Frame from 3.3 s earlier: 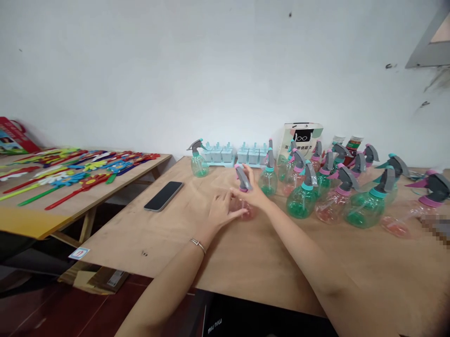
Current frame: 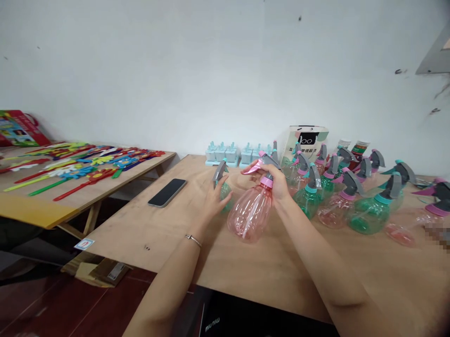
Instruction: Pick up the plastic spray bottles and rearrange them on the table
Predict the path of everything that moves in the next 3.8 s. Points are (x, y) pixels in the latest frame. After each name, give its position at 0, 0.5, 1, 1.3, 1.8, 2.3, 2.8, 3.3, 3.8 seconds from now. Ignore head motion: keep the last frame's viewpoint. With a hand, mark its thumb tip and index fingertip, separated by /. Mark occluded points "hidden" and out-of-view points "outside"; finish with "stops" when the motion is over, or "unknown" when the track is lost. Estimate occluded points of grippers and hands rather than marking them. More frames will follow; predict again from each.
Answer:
pink spray bottle with grey trigger head: (254, 204) (257, 194) (274, 190) (274, 190) (275, 191) (275, 198) (275, 204) stops
green spray bottle with grey trigger head: (223, 191) (223, 191) (223, 192) (223, 192) (224, 192) (225, 196) (247, 193) (247, 199) (247, 191)
left hand: (231, 193)/(228, 176) (230, 191)/(227, 175) (230, 191)/(227, 175) (230, 191)/(224, 173) (231, 183)/(223, 163) (236, 183)/(236, 174) (248, 156)/(248, 163) (250, 156)/(254, 163) (246, 152)/(249, 161)
right hand: (258, 164)/(254, 167) (257, 168)/(256, 169) (268, 169)/(274, 163) (264, 178)/(276, 163) (268, 185)/(275, 166) (269, 195)/(273, 192) (269, 206)/(274, 195) stops

